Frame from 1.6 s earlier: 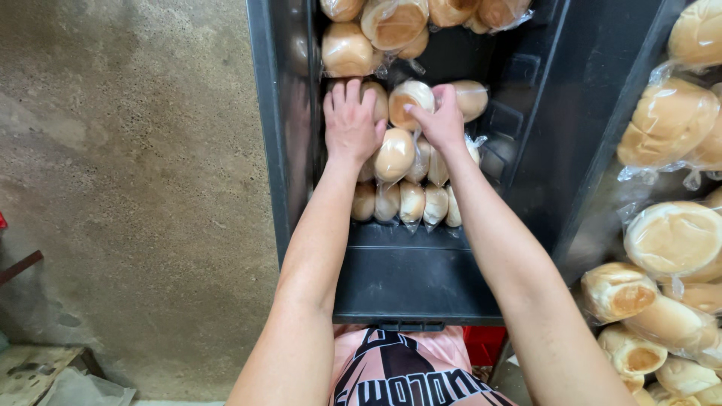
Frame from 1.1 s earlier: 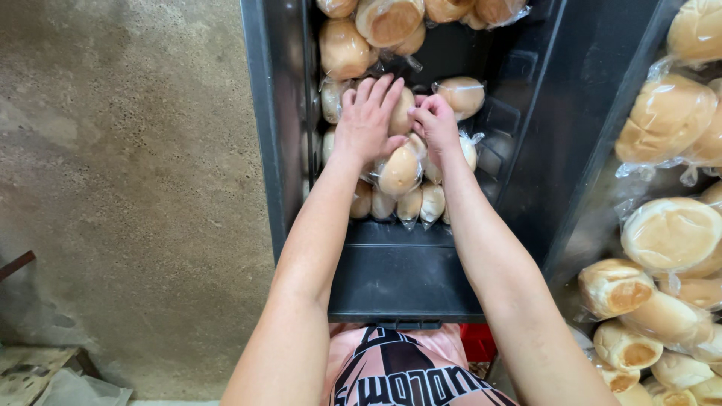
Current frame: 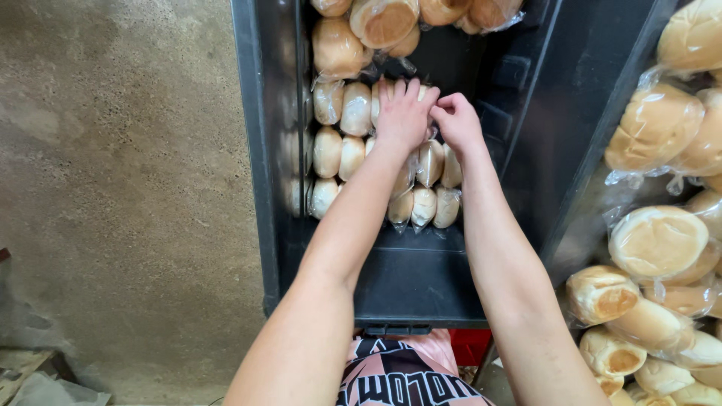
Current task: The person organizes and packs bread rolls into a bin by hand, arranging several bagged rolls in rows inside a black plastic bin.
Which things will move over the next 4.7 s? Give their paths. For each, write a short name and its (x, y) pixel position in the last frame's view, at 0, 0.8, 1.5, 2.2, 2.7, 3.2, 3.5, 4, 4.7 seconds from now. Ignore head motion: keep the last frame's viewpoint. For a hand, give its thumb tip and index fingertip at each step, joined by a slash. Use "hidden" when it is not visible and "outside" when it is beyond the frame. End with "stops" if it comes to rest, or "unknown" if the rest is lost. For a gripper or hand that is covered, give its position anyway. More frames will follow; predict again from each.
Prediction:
bagged pale bread roll: (380, 101) (362, 109) stops
bagged golden bread roll: (428, 106) (429, 103) (409, 107) (388, 112) (388, 112) hidden hidden hidden hidden
bagged bread roll with browned base: (443, 9) (461, 66) (440, 123) hidden hidden (400, 126) (396, 128) (383, 132) (383, 132)
bagged pale bread roll: hidden (442, 7) (442, 7) (359, 45) (330, 16) (423, 41) (423, 128) (426, 136) (427, 137)
bagged round golden roll: (338, 48) (338, 48) (338, 48) (338, 48) (338, 48) (338, 48) (338, 48) (338, 48) (330, 62)
left hand: (430, 135)/(439, 88) (429, 129)/(431, 92) (439, 144)/(449, 98) (438, 121)/(440, 98) (444, 117)/(448, 87) (415, 145)/(423, 107) (417, 145)/(424, 104) (397, 127)/(403, 99) (331, 89)/(326, 34)
right hand: (432, 106)/(437, 102) (452, 81)/(487, 63) (438, 113)/(456, 104) (386, 42)/(391, 7) (347, 33)/outside (438, 62)/(455, 36) (430, 135)/(436, 104) (427, 138)/(440, 120) (344, 139)/(346, 104)

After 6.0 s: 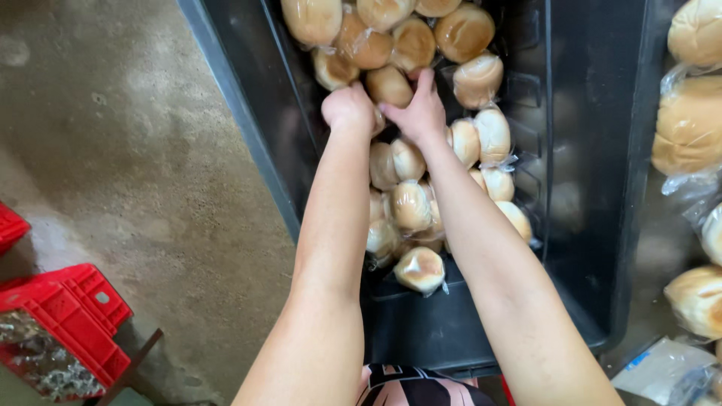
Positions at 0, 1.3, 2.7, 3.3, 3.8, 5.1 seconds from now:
bagged round golden roll: (370, 117) (381, 130) (334, 121) stops
bagged oval brown roll: (389, 87) (393, 82) (364, 73) stops
bagged golden bread roll: (477, 79) (477, 79) (410, 114) (401, 105) hidden hidden
bagged brown bread roll: (464, 32) (464, 32) (464, 32) (417, 83) (422, 81) (410, 117)
left hand: (374, 120)/(355, 98) (382, 147)/(367, 106) (405, 147)/(390, 100) (408, 131)/(396, 81) (422, 117)/(424, 94) (417, 142)/(412, 105)
right hand: (385, 104)/(417, 76) (386, 86)/(414, 69) (418, 91)/(433, 61) (417, 110)/(433, 87) (419, 97)/(444, 75) (429, 112)/(434, 106)

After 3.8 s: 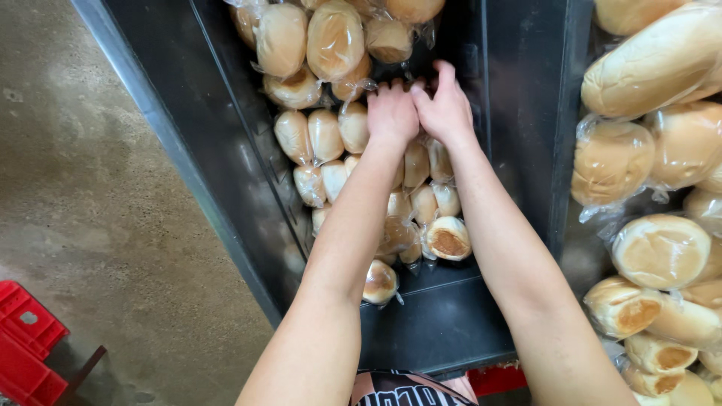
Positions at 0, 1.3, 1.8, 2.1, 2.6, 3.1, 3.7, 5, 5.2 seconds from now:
bagged oval brown roll: (352, 79) (352, 79) (352, 79) (352, 79) (352, 79) (352, 79) (353, 96) (337, 89) (340, 89)
bagged brown bread roll: (419, 92) (413, 123) (412, 108) hidden hidden hidden hidden (438, 127) (438, 127)
bagged cream-colored roll: (281, 39) (281, 39) (293, 42) (298, 43) (372, 217) (419, 225) stops
bagged oval golden roll: hidden hidden hidden hidden hidden (281, 52) (361, 274) (358, 238) (358, 238)
left hand: (421, 106)/(420, 80) (420, 135)/(410, 95) (335, 45)/(325, 26) (325, 57)/(283, 11) (316, 49)/(293, 56) (302, 73)/(269, 28) (323, 111)/(301, 89) (359, 117)/(317, 53) (361, 111)/(320, 58)
right hand: (415, 87)/(440, 58) (429, 102)/(433, 92) (396, 118)/(404, 94) (394, 128)/(400, 96) (394, 134)/(395, 101) (363, 114)/(382, 79) (363, 92)/(372, 50) (349, 55)/(348, 43) (325, 44)/(343, 20)

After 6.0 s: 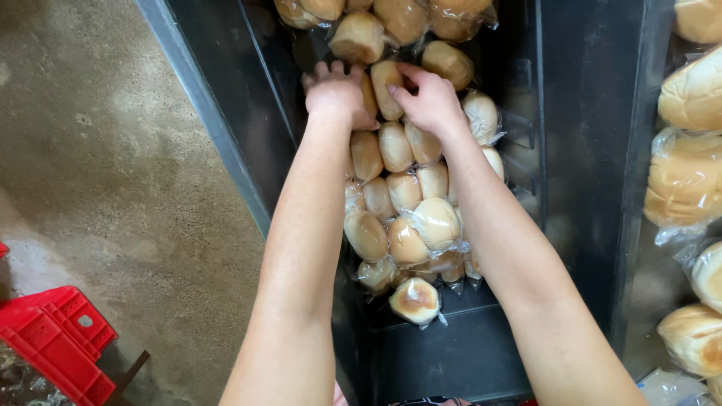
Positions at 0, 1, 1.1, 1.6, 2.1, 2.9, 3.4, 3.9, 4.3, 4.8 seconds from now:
bagged oval brown roll: (367, 96) (353, 95) stops
bagged toasted bread roll: (387, 88) (388, 72) stops
bagged brown bread roll: (448, 64) (420, 72) (413, 81) (423, 84) (430, 81) (427, 85) (405, 88) (405, 88) (372, 73) hidden
bagged bread roll with browned base: (358, 37) (358, 37) (358, 37) (358, 37) (358, 37) (358, 37) (361, 42) outside outside outside
bagged brown bread roll: hidden hidden hidden (444, 5) (444, 5) (445, 69) (432, 76) (421, 70) (422, 64) (422, 57)
bagged tan bread roll: hidden hidden hidden hidden (402, 250) (399, 173) stops
left hand: (376, 121)/(361, 63) (403, 108)/(399, 56) (410, 103)/(407, 50) (427, 114)/(417, 69) (430, 114)/(424, 65) (429, 118)/(419, 65) (370, 65)/(339, 24) outside (436, 67)/(416, 35) (430, 80)/(416, 34)
right hand: (390, 89)/(400, 64) (433, 75)/(436, 59) (427, 81)/(426, 64) outside/(441, 3) (450, 66)/(466, 43) (449, 71)/(450, 42) (416, 97)/(443, 52) (413, 20)/outside outside outside

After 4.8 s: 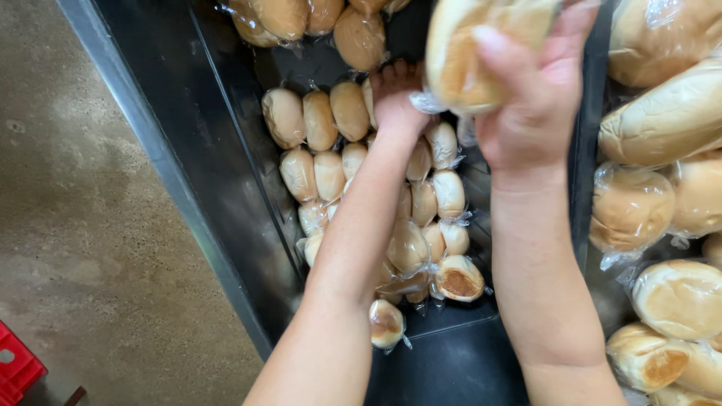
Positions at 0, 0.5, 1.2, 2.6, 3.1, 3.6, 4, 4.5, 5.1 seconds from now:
bagged bread roll with browned base: (485, 51) (448, 77) (451, 82) (482, 108) stops
bagged brown bread roll: (422, 93) (423, 85) (441, 132) stops
bagged oval golden roll: (360, 38) (360, 38) (360, 38) (401, 59) (403, 57) (394, 55) (382, 51) (387, 52) (377, 72)
left hand: (431, 106)/(421, 59) (428, 112)/(423, 65) (339, 92)/(321, 96) (349, 82)/(329, 57) (355, 47)/(339, 21) unknown
right hand: (507, 41)/outside (439, 111)/(444, 84) (442, 116)/(453, 83) (385, 96)/(407, 33) (393, 66)/(425, 22) (404, 60)/(405, 25) (398, 62)/(404, 24) (382, 82)/(403, 25) (379, 91)/(384, 43)

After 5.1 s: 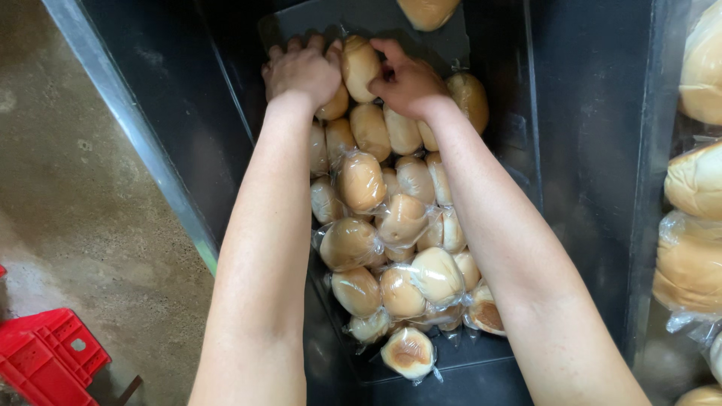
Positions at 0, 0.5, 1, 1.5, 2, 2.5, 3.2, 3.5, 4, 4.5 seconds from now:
bagged oval golden roll: (361, 69) (350, 74) (345, 73) (334, 65) (347, 50) stops
bagged golden bread roll: (429, 11) (429, 11) (382, 19) (368, 59) (386, 49) (401, 39) (372, 38) (363, 38) hidden hidden
bagged orange-brown roll: (362, 182) (362, 182) (362, 182) (362, 182) (357, 191) (335, 130) (409, 31) (427, 13) (436, 12) (424, 13)
bagged bread roll with browned base: (349, 244) (349, 244) (349, 244) (349, 244) (349, 244) (349, 244) (357, 248) (424, 236) (466, 159) outside
left hand: (337, 46)/(316, 39) (330, 124)/(323, 42) (369, 107)/(346, 50) (359, 100)/(340, 43) (367, 174)/(381, 151) (350, 142)/(350, 75) (426, 33)/outside (444, 39)/outside (440, 52)/outside (433, 47)/outside
right hand: (371, 88)/(375, 39) (367, 101)/(364, 46) (376, 35)/outside (386, 69)/(372, 39) (391, 52)/(396, 32) (400, 105)/(400, 91) (357, 272)/(345, 222) (438, 256)/(398, 204) (482, 178)/(487, 127) (437, 46)/(445, 16)

